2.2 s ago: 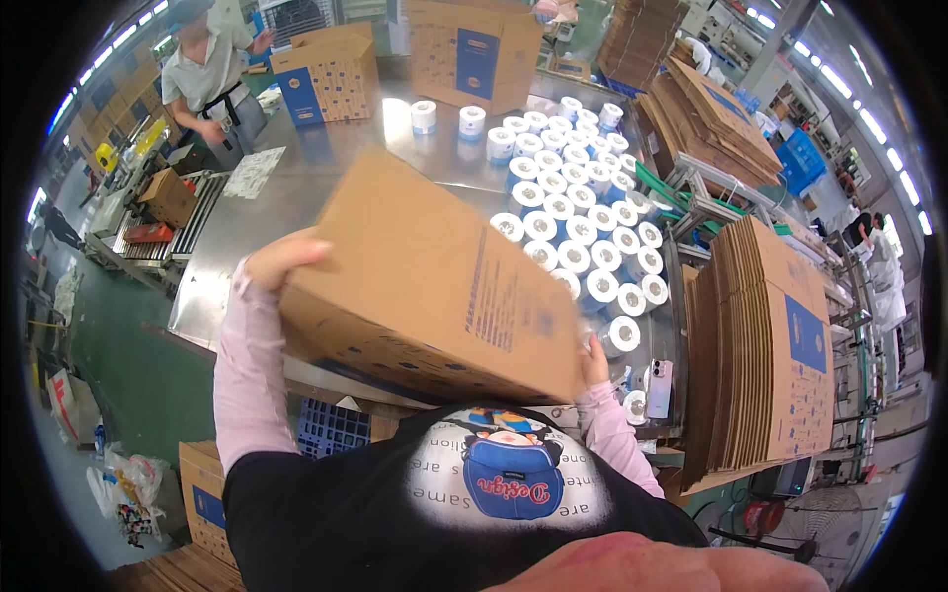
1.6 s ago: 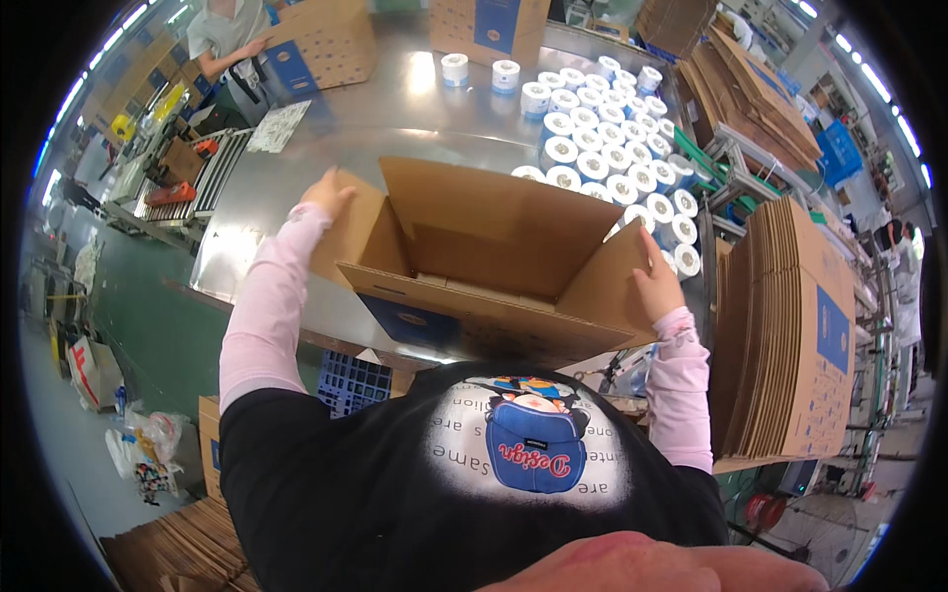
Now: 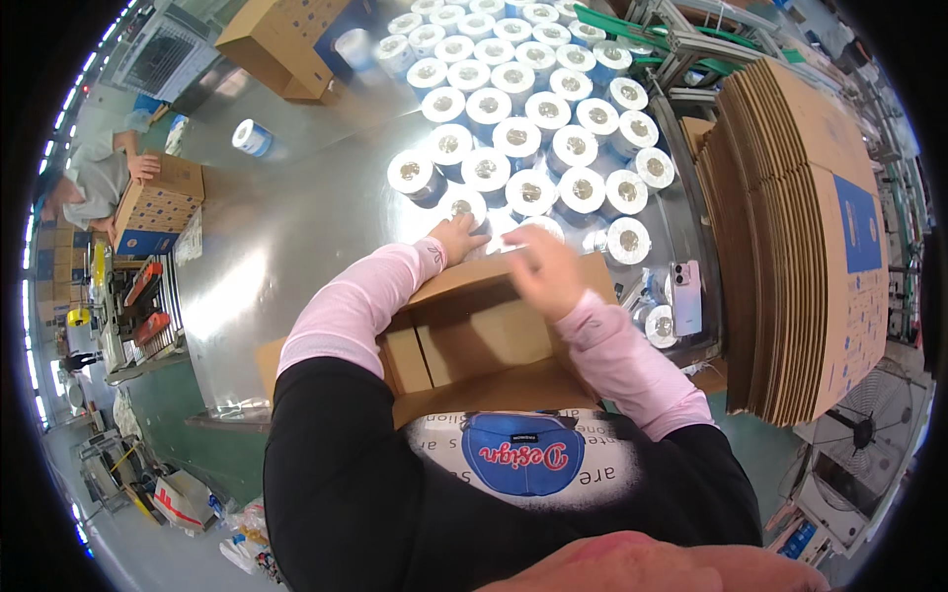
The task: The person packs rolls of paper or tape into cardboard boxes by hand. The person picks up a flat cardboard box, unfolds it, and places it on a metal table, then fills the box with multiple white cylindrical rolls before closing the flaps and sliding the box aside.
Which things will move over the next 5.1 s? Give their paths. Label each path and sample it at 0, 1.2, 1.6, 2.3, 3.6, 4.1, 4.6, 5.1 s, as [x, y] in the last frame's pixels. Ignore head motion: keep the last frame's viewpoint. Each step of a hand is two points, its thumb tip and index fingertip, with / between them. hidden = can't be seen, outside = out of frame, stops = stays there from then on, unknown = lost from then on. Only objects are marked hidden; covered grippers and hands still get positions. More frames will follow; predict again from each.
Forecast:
brown cardboard box with blue label: [467, 340] [467, 340] [467, 340] [467, 340] [467, 340] [437, 338] [465, 334] [465, 334]
pair of wrapped white paper rolls: [471, 219] [430, 340] [477, 320] [467, 326] stops
pair of wrapped white paper rolls: hidden [542, 282] [513, 310] stops
pair of wrapped white paper rolls: hidden hidden hidden [444, 188] [351, 372] [371, 358] hidden hidden
pair of wrapped white paper rolls: hidden hidden [645, 249] [620, 220] [424, 338] [434, 351] stops
pair of wrapped white paper rolls: hidden hidden hidden hidden hidden [631, 259] [613, 246] [582, 186]
left hand: [464, 251]/[478, 233] [401, 364]/[401, 328] [491, 332]/[495, 319] [453, 208]/[447, 184] [351, 384]/[354, 368] [379, 230]/[377, 213] [532, 182]/[507, 166] [493, 159]/[483, 160]
right hand: [519, 250]/[513, 233] [574, 270]/[546, 243] [505, 310]/[489, 281] [601, 224]/[617, 208] [438, 345]/[423, 333] [548, 275]/[545, 244] [624, 238]/[622, 228] [580, 206]/[575, 195]

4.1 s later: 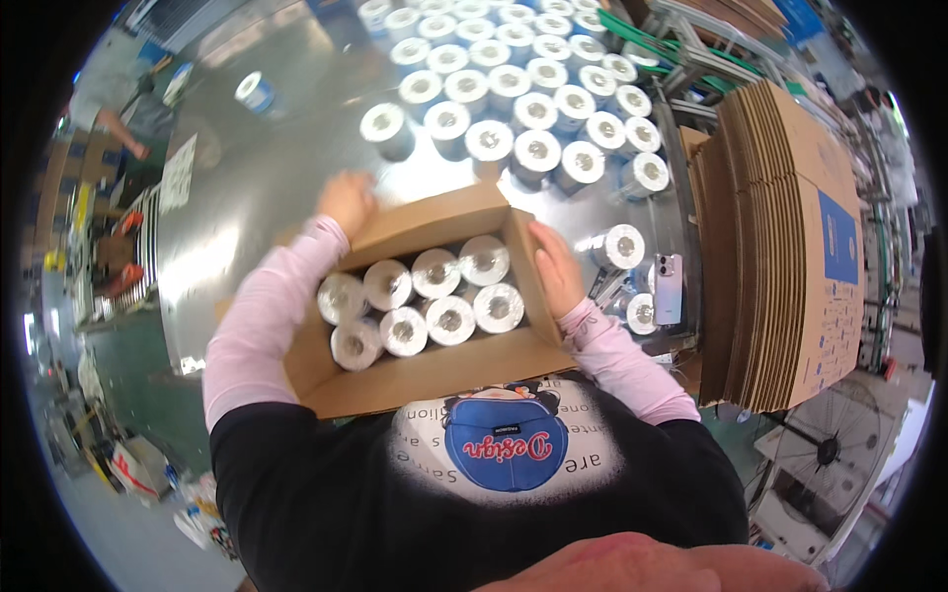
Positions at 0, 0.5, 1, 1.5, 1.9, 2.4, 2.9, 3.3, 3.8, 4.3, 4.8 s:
brown cardboard box with blue label: [422, 303] [448, 306] [448, 306] [448, 306] [448, 306] [426, 291] [425, 283] stops
pair of wrapped white paper rolls: [512, 148] [518, 144] [514, 133] [289, 369] [310, 350] hidden hidden hidden hidden hidden hidden
pair of wrapped white paper rolls: [622, 247] [601, 239] [578, 178] [456, 256] [384, 315] [397, 312] stops
pair of wrapped white paper rolls: [416, 127] [416, 127] [416, 127] [416, 127] [416, 127] [408, 125] [399, 150] [429, 89] [462, 304] [442, 295] [442, 295]
pair of wrapped white paper rolls: hidden hidden hidden hidden hidden [574, 131] [578, 131] [572, 155] [554, 219] [499, 272] [499, 272]
left hand: [375, 190]/[375, 174] [529, 168]/[506, 150] [496, 139]/[486, 139] [307, 319]/[315, 292] [349, 325]/[359, 304] [416, 117]/[397, 109] [413, 153]/[399, 139] [398, 101]/[393, 96] [436, 317]/[435, 296] [446, 235]/[454, 210] [494, 183]/[527, 174]
right hand: [540, 253]/[539, 223] [612, 234]/[610, 224] [573, 197]/[569, 186] [483, 230]/[453, 211] [403, 314]/[385, 295] [537, 229]/[535, 203] [565, 144]/[574, 124] [549, 251]/[552, 244] [593, 215]/[569, 181] [521, 260]/[511, 228] [619, 185]/[632, 169]

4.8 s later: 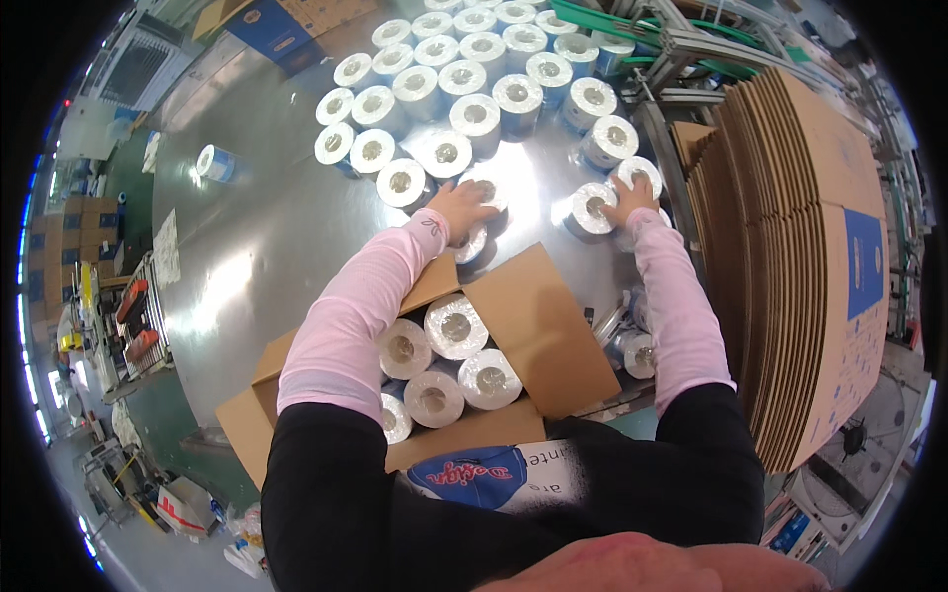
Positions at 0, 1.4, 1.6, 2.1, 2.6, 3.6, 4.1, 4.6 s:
brown cardboard box with blue label: [430, 370] [430, 370] [391, 359] [390, 372] [390, 372] [390, 372] [390, 372] [403, 394]
pair of wrapped white paper rolls: [476, 215] [309, 431] [293, 420] stops
pair of wrapped white paper rolls: [615, 195] [360, 404] [370, 397] stops
pair of wrapped white paper rolls: hidden hidden hidden [374, 224] [391, 212] [375, 455] [408, 472] [408, 472]
pair of wrapped white paper rolls: hidden hidden hidden [474, 137] [500, 154] [513, 232] [503, 378] [515, 357]
left hand: [463, 229]/[497, 212] [312, 440]/[312, 415] [290, 348]/[286, 317] [381, 220]/[368, 205] [405, 217]/[404, 211] [356, 417]/[353, 384] [321, 420]/[294, 382] [354, 476]/[319, 437]
right hand: [604, 202]/[617, 178] [354, 426]/[317, 406] [419, 331]/[390, 291] [521, 219]/[514, 188] [488, 168]/[496, 149] [539, 257]/[504, 219] [508, 404]/[493, 391] [503, 305]/[519, 314]

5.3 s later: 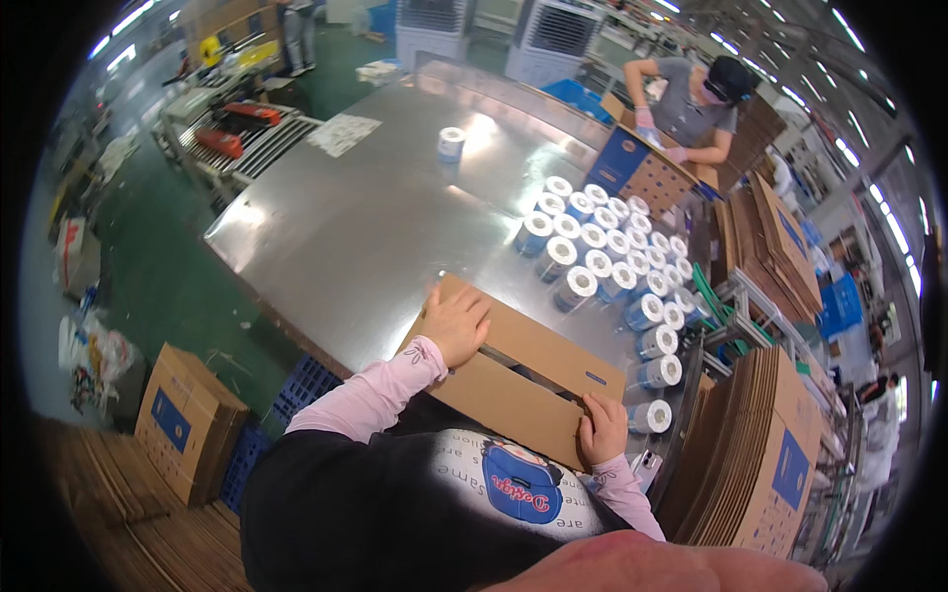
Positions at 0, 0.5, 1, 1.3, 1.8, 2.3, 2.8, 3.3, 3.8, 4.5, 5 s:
brown cardboard box with blue label: [511, 377] [476, 328] [404, 181] [372, 122] stops
brown cardboard box with blue label: [782, 459] [782, 459] [782, 459] [782, 459] [782, 459] [782, 474] [770, 442] [582, 235] [497, 331] [512, 317] [542, 337]
left hand: [486, 324]/[489, 302] [515, 397]/[537, 366] [416, 191]/[418, 158] [407, 294]/[406, 278] [388, 380]/[377, 380] [413, 381]/[404, 377] [387, 372]/[381, 368] [433, 297]/[430, 280] [427, 179]/[388, 154] [399, 177]/[378, 167] [463, 391]/[432, 339]
right hand: [590, 416]/[590, 398] [575, 405]/[580, 389] [455, 384]/[454, 381] [473, 408]/[474, 404] [687, 439]/[697, 435] [734, 500]/[752, 512] [728, 475]/[730, 470] [717, 400]/[721, 376] [619, 370]/[625, 339] [632, 382]/[632, 397] [551, 395]/[557, 391]

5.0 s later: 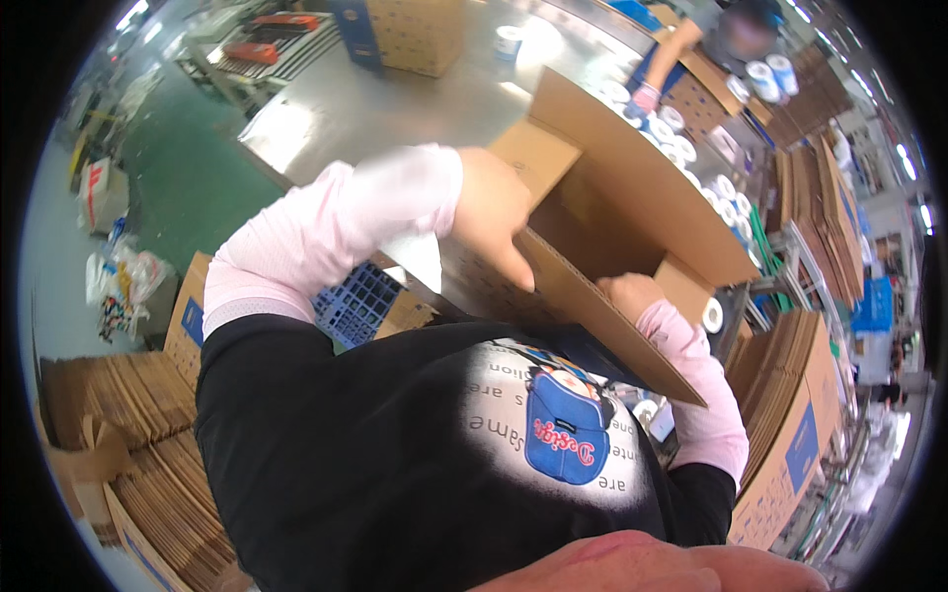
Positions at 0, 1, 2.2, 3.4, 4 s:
brown cardboard box with blue label: [592, 237] [639, 296] [509, 238] [561, 263] [559, 266]
left hand: [510, 280]/[477, 222] [480, 246]/[479, 256] [404, 115]/[388, 122] [445, 176]/[466, 147] [503, 130]/[491, 144]
right hand: [598, 299]/[604, 297] [731, 373]/[738, 365] [653, 298]/[658, 271] [643, 297]/[658, 270] [669, 243]/[673, 254]

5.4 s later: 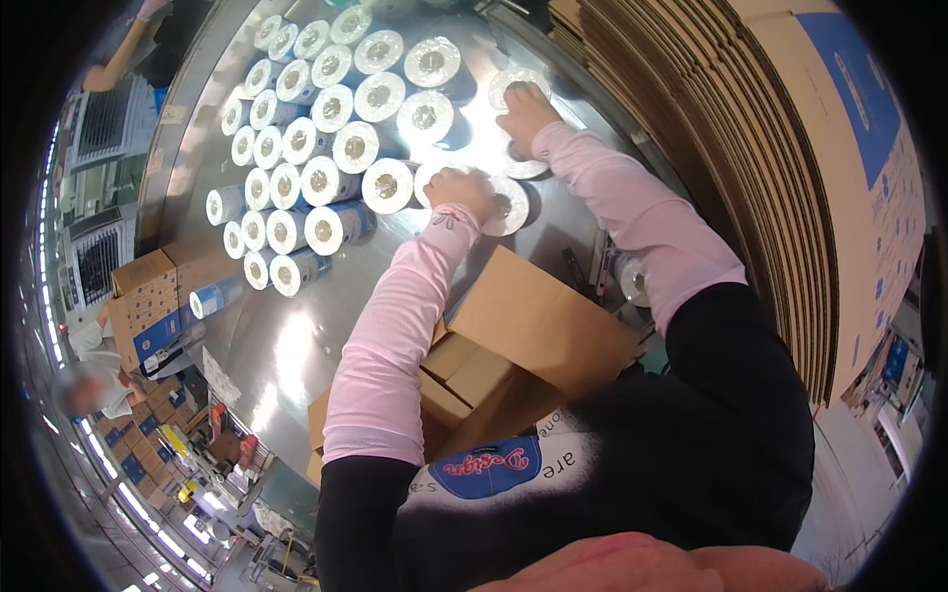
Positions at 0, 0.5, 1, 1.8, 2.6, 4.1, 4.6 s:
brown cardboard box with blue label: [489, 363] [489, 363] [489, 363] [416, 404] [428, 389] stops
pair of wrapped white paper rolls: [472, 194] [398, 167] [403, 457] [451, 392] stops
pair of wrapped white paper rolls: [520, 123] [548, 215] [464, 328] [490, 352] stops
pair of wrapped white paper rolls: hidden hidden hidden [348, 257] [343, 251] [382, 451] [401, 398]
pair of wrapped white paper rolls: hidden hidden [406, 154] [406, 154] [469, 132] [445, 379] [446, 386]
left hand: [501, 204]/[478, 186] [362, 191]/[366, 184] [391, 475]/[379, 452] [353, 342]/[347, 318] [367, 266]/[352, 249] [391, 472]/[385, 458] [412, 418]/[404, 397]
right hand: [518, 139]/[510, 127] [531, 237]/[533, 230] [447, 302]/[416, 295] [483, 380]/[446, 334] [474, 146]/[462, 120] [470, 365]/[447, 348] [472, 379]/[449, 355]

